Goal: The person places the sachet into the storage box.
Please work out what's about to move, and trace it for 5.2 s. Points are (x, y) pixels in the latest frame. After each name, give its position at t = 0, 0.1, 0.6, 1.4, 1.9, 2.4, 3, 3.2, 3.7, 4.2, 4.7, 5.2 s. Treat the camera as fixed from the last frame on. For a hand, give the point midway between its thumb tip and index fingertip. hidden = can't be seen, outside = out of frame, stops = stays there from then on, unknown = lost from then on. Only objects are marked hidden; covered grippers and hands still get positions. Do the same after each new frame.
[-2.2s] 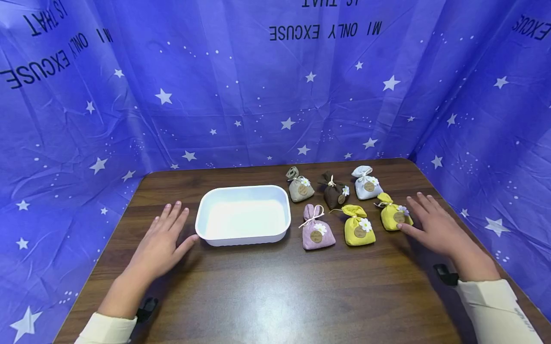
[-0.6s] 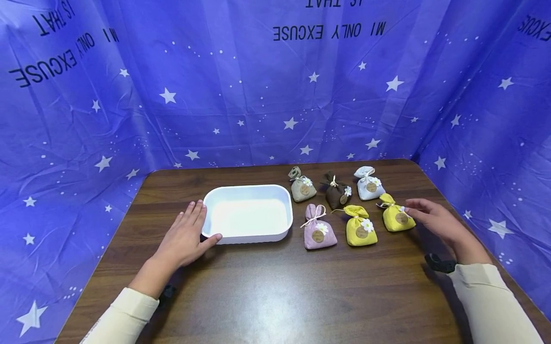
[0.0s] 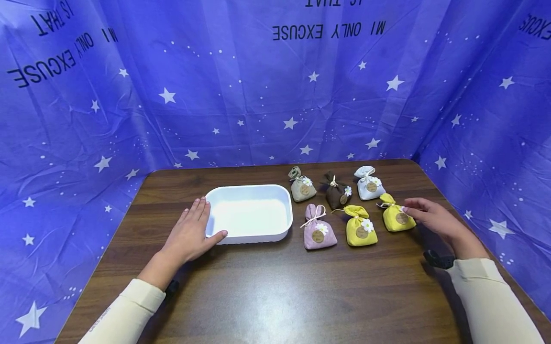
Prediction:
yellow cloth sachet: (397, 217) (397, 217) (397, 217) (397, 217) (396, 217) (386, 205) (336, 186) (324, 182) (294, 180) (264, 172) (242, 177) (224, 189)
right hand: (405, 207) (406, 207) (408, 208) (403, 211) (403, 211) (394, 199) (342, 180) (328, 176) (298, 173) (268, 166) (245, 172) (226, 183)

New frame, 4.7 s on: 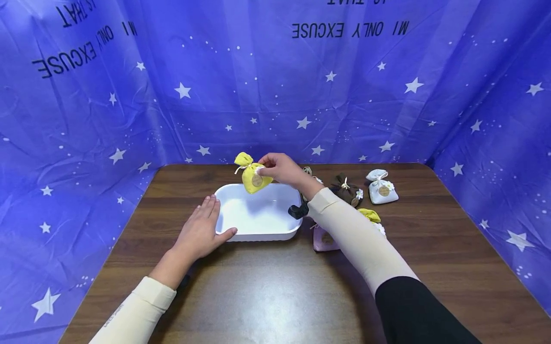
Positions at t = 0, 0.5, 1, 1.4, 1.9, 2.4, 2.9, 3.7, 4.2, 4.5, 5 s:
yellow cloth sachet: (254, 176) (236, 187) (228, 190) (228, 194) (230, 201) (236, 201) stops
right hand: (257, 171) (238, 181) (232, 185) (232, 189) (233, 196) (235, 191) (249, 175) (320, 168) (363, 182) (377, 193) (384, 214)

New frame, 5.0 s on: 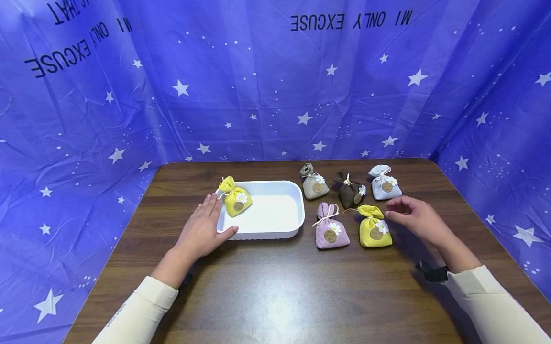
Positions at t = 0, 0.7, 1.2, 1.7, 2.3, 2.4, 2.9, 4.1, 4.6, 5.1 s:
yellow cloth sachet: (375, 230) (375, 230) (373, 230) (372, 230) (371, 223) (371, 220) (368, 214) (341, 199) (324, 189) (307, 184)
right hand: (387, 211) (384, 224) (381, 223) (379, 223) (380, 216) (380, 214) (377, 208) (348, 192) (332, 182) (313, 177)

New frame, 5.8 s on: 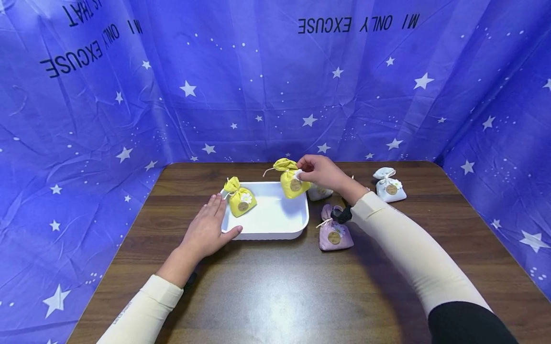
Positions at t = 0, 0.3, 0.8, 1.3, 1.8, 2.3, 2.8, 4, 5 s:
yellow cloth sachet: (294, 182) (280, 180) (265, 189) (263, 196) (265, 199) stops
right hand: (297, 174) (283, 172) (267, 181) (264, 189) (268, 188) (284, 183) (324, 194) (345, 224) (340, 229)

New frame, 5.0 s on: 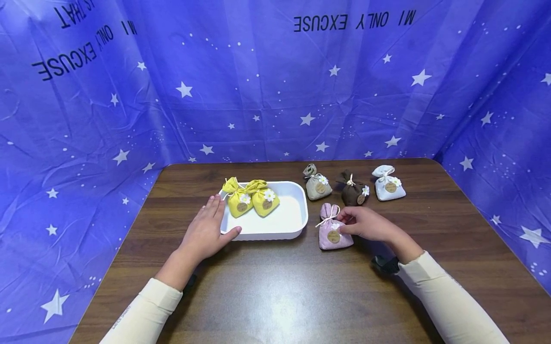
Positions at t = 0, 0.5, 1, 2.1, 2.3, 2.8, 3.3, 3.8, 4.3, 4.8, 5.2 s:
pink cloth sachet: (334, 231) (334, 231) (334, 231) (333, 231) (333, 231) (329, 218) (320, 203) (301, 194) (289, 192) (283, 195) (283, 196)
right hand: (339, 228) (338, 228) (339, 227) (337, 229) (338, 228) (336, 215) (326, 200) (308, 190) (295, 188) (288, 191) (287, 194)

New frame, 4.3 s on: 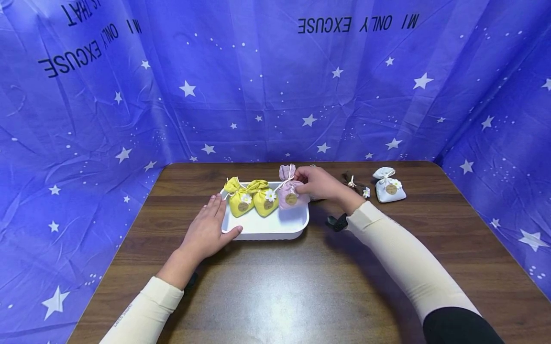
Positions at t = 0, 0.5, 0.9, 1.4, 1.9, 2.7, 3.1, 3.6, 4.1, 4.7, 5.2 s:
right hand: (297, 188) (290, 191) (288, 194) (289, 197) (299, 187) (366, 168) (392, 173) (396, 181) (396, 183) (397, 185) (399, 180)

